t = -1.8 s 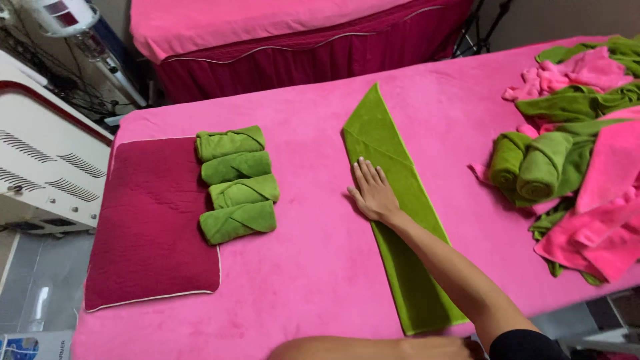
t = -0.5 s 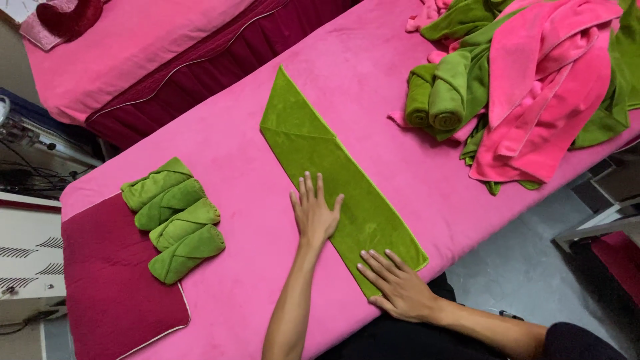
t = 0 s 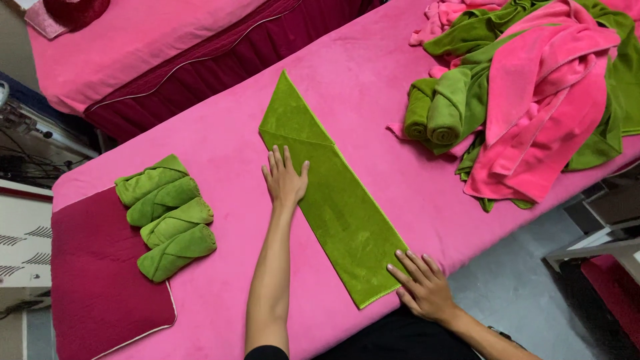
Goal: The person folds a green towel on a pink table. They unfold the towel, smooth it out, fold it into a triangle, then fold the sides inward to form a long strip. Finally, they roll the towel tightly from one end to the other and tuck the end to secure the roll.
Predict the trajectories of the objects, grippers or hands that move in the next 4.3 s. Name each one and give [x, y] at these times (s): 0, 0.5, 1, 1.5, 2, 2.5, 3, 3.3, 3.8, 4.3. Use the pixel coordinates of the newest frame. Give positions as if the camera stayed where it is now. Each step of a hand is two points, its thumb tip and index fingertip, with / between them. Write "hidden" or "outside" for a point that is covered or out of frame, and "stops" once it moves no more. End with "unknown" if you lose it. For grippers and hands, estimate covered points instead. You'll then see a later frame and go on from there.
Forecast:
left hand: [307, 161]/[283, 146] [300, 136]/[272, 123] [290, 125]/[267, 117] [332, 145]/[310, 127] [391, 213]/[371, 183] [408, 265]/[399, 257] [428, 292]/[444, 278] [436, 282]/[446, 273] [429, 303]/[440, 286] [428, 318]/[445, 310]
right hand: [396, 287]/[387, 266] [398, 277]/[388, 258] [401, 283]/[391, 264] [399, 281]/[389, 262] [402, 280]/[393, 260] [337, 218]/[331, 191] [275, 165]/[276, 138] [259, 152]/[262, 127] [287, 162]/[285, 138] [354, 203]/[352, 175]

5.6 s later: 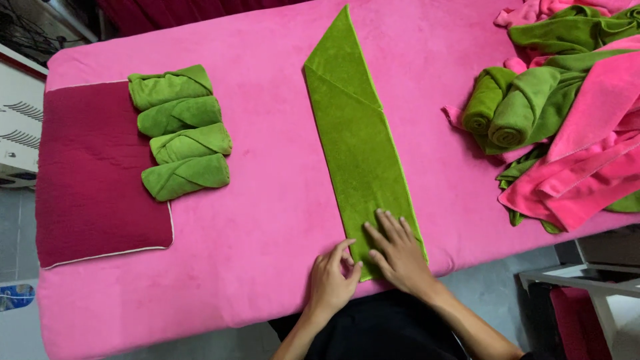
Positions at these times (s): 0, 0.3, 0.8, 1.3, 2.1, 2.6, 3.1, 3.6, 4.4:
green towel with a pointed end: [362, 148] [362, 148] [365, 144] [360, 147] [353, 150] [354, 154] [354, 164] [294, 165] [299, 163]
left hand: [359, 265]/[355, 241] [343, 257]/[341, 241] [367, 262]/[361, 229] [367, 259]/[372, 281] [370, 282]/[377, 254] [370, 284]/[378, 256] [380, 259]/[367, 269] [307, 276]/[319, 257] [354, 227]/[364, 213]
right hand: [368, 253]/[365, 224] [354, 283]/[352, 258] [367, 268]/[363, 258] [358, 250]/[349, 230] [295, 145]/[306, 116] [291, 106]/[300, 84] [302, 100]/[294, 86] [256, 81]/[245, 52] [328, 89]/[329, 75]

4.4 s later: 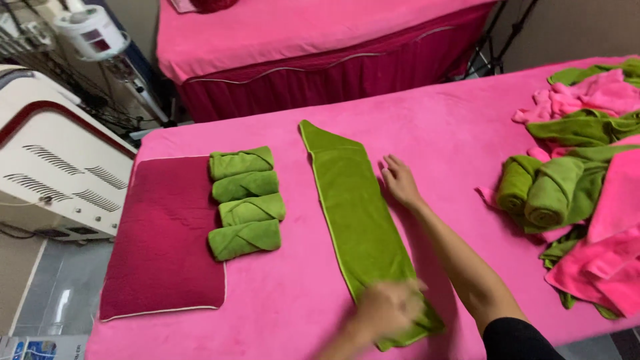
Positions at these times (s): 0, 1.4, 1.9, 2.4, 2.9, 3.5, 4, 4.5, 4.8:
left hand: [413, 295]/[421, 283] [330, 153]/[314, 140] [347, 231]/[331, 215] [354, 261]/[343, 264] [381, 306]/[375, 284] [368, 345]/[372, 330] [368, 345]/[367, 334] [374, 247]/[351, 220] [364, 244]/[341, 220]
right hand: [383, 166]/[383, 154] [384, 175]/[383, 168] [384, 187]/[385, 182] [385, 239]/[394, 239] [407, 306]/[398, 283] [423, 349]/[415, 342] outside [380, 347]/[384, 348] [380, 346]/[385, 348]

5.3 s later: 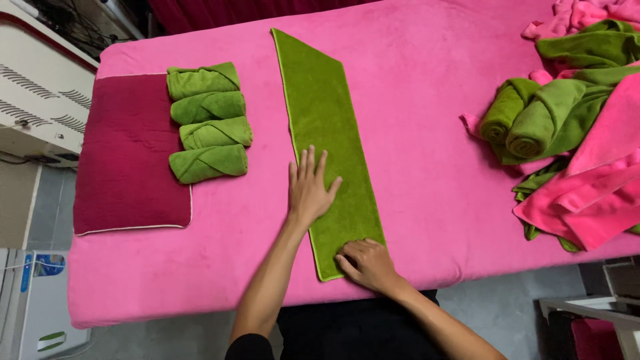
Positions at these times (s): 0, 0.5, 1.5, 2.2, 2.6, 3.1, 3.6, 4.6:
left hand: [339, 175]/[323, 150] [332, 157]/[316, 135] [329, 284]/[335, 275] [322, 261]/[321, 257] [320, 262]/[319, 261] [320, 269]/[326, 268] [323, 260]/[327, 254] [316, 250]/[318, 248]
right hand: [337, 256]/[343, 259] [338, 255]/[344, 258] [364, 276]/[368, 270] [370, 256]/[369, 255] [370, 252]/[370, 248] [369, 264]/[365, 255] [375, 249]/[371, 242] [372, 236]/[377, 232]

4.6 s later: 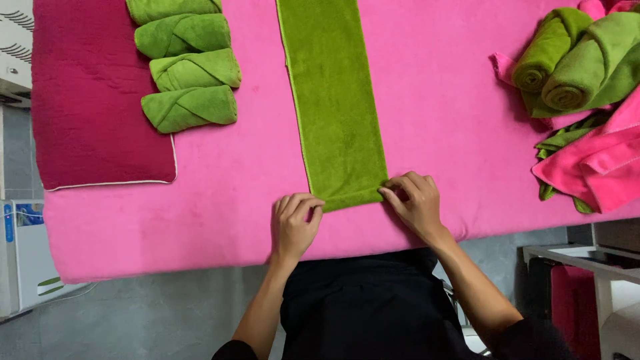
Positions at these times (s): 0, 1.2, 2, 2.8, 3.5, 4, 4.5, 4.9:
green towel with a pointed end: [333, 96] [335, 96] [335, 92] [334, 91] [333, 84] [332, 82] [328, 77] [329, 76]
left hand: [318, 206]/[321, 204] [317, 212]/[322, 204] [315, 193]/[318, 189] [319, 197]/[314, 182] [325, 188]/[315, 171] [320, 179]/[312, 164] [312, 171]/[301, 160] [314, 178]/[310, 164]
right hand: [380, 189]/[385, 184] [390, 199]/[386, 184] [389, 184]/[394, 177] [386, 186]/[386, 169] [382, 165]/[388, 159] [384, 164]/[387, 152] [386, 166]/[389, 150] [385, 164]/[387, 147]

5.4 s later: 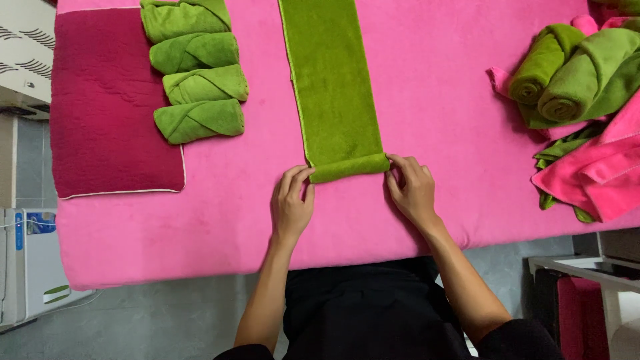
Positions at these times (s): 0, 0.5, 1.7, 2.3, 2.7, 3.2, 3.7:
green towel with a pointed end: [332, 88] [328, 84] [329, 81] [330, 74] [328, 69] stops
left hand: [310, 185]/[313, 169] [310, 178]/[308, 160] [306, 175]/[303, 156] [305, 157]/[301, 143] [301, 144]/[298, 133] [296, 139]/[296, 123] [294, 133]/[292, 115]
right hand: [390, 173]/[389, 154] [388, 164]/[385, 150] [384, 156]/[384, 147] [381, 142]/[384, 141] [381, 124]/[382, 131] [387, 114]/[378, 122] [385, 106]/[380, 125]

